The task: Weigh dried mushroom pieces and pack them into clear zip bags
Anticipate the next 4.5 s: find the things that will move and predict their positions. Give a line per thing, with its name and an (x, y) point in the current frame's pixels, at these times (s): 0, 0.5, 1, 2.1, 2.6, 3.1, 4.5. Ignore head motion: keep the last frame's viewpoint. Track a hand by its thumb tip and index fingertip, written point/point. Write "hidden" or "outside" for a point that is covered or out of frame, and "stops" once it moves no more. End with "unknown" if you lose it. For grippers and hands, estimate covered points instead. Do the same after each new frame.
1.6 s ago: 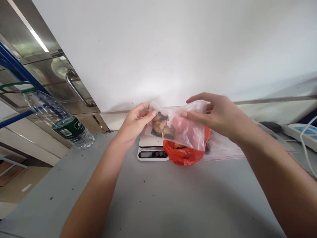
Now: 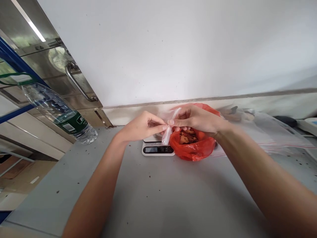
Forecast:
clear zip bag: (166, 128) (165, 130) (162, 121) (186, 98) (198, 107) (226, 87) (122, 140)
left hand: (170, 127)/(169, 138) (167, 127)/(168, 137) (153, 116)/(155, 121) (160, 103)/(164, 108) (177, 92)/(177, 96) (180, 84)/(182, 81) (121, 136)/(126, 133)
right hand: (162, 130)/(178, 130) (170, 127)/(174, 133) (179, 121)/(189, 119) (181, 118)/(176, 83) unknown

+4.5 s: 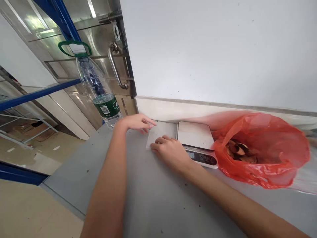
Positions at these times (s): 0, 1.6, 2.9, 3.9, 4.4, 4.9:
clear zip bag: (161, 134) (211, 147) stops
clear zip bag: hidden outside (247, 133) (253, 132) (282, 107) (300, 108)
left hand: (153, 128)/(156, 127) (223, 118)/(222, 128) (229, 114)/(219, 116) (240, 117)/(239, 127) (218, 99)/(216, 98) (271, 89)/(251, 94)
right hand: (156, 148)/(153, 152) outside (246, 131)/(271, 138) (256, 128)/(249, 132) (262, 126)/(253, 83) (312, 128)/outside

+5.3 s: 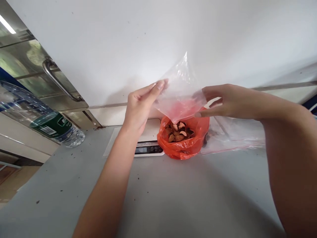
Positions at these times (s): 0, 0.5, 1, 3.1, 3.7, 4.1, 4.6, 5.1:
clear zip bag: (179, 93) (161, 112) (120, 109) (111, 152) stops
clear zip bag: hidden hidden hidden (237, 123) (240, 93) (193, 99) (151, 116) (143, 137)
left hand: (163, 81)/(169, 84) (141, 93)/(138, 107) (105, 133)/(100, 135) (173, 121)/(176, 125) (182, 118)/(186, 111) (180, 100)/(167, 105) (144, 111)/(136, 116) (153, 142)/(145, 142)
right hand: (192, 114)/(191, 106) (174, 106)/(188, 109) (131, 102)/(129, 106) (220, 119)/(223, 113) (248, 88)/(245, 88) (194, 79)/(195, 83) (164, 125)/(179, 129) (137, 139)/(160, 139)

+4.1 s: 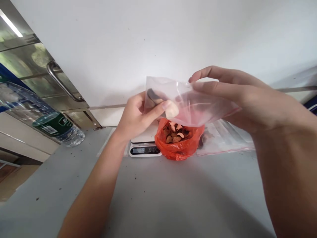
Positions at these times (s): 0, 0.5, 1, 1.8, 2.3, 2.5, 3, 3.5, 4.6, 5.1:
clear zip bag: (186, 102) (148, 118) (140, 137) (136, 139) (134, 140) (134, 140) (134, 141) (139, 129) (163, 106) (171, 121)
left hand: (174, 103)/(164, 107) (142, 113)/(134, 117) (150, 143)/(142, 142) (148, 141)/(144, 142) (149, 143)/(139, 135) (149, 141)/(140, 136) (144, 139)/(142, 126) (140, 128)/(134, 119) (148, 102)/(147, 106) (171, 104)/(171, 108)
right hand: (187, 84)/(189, 88) (160, 127)/(175, 130) (134, 139)/(157, 140) (138, 135)/(148, 132) (138, 141)/(154, 128) (139, 141)/(156, 126) (143, 141)/(151, 130) (158, 128)/(154, 132) (166, 118)/(164, 94) (198, 113)/(211, 118)

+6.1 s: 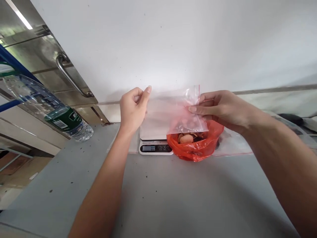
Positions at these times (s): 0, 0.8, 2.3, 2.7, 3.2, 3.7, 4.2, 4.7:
clear zip bag: (176, 111) (117, 138) (126, 139) stops
clear zip bag: hidden hidden hidden hidden (264, 118) (226, 108) (217, 112) (195, 109)
clear zip bag: hidden hidden hidden hidden hidden (269, 116) (262, 120) (255, 132)
left hand: (152, 88)/(144, 106) (117, 129)/(113, 137) (192, 133)/(198, 136) (191, 135)/(196, 138) (190, 131)/(194, 134) (198, 108)/(193, 87) (200, 104)/(194, 108) (185, 101)/(171, 100)
right hand: (178, 115)/(198, 113) (125, 144)/(122, 150) (236, 125)/(228, 110) (245, 122)/(237, 108) (265, 104)/(259, 102) (228, 88)/(220, 85) (227, 99)/(225, 92) (219, 114)/(222, 119)

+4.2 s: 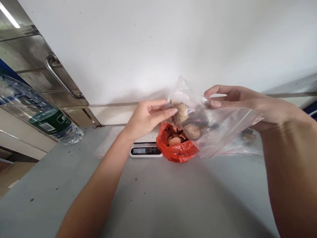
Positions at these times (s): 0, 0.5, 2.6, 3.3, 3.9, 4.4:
clear zip bag: (198, 118) (181, 114) (145, 125) (154, 101) (179, 113) (179, 114)
clear zip bag: (230, 126) (231, 136) stops
left hand: (182, 110)/(179, 113) (171, 107)/(159, 105) (139, 123)/(138, 131) (142, 96)/(143, 98) (167, 102)/(167, 113) (174, 101)/(178, 103)
right hand: (206, 106)/(206, 99) (203, 118)/(206, 123) (160, 126)/(165, 124) (152, 121)/(158, 83) (203, 121)/(207, 122) (194, 117)/(195, 117)

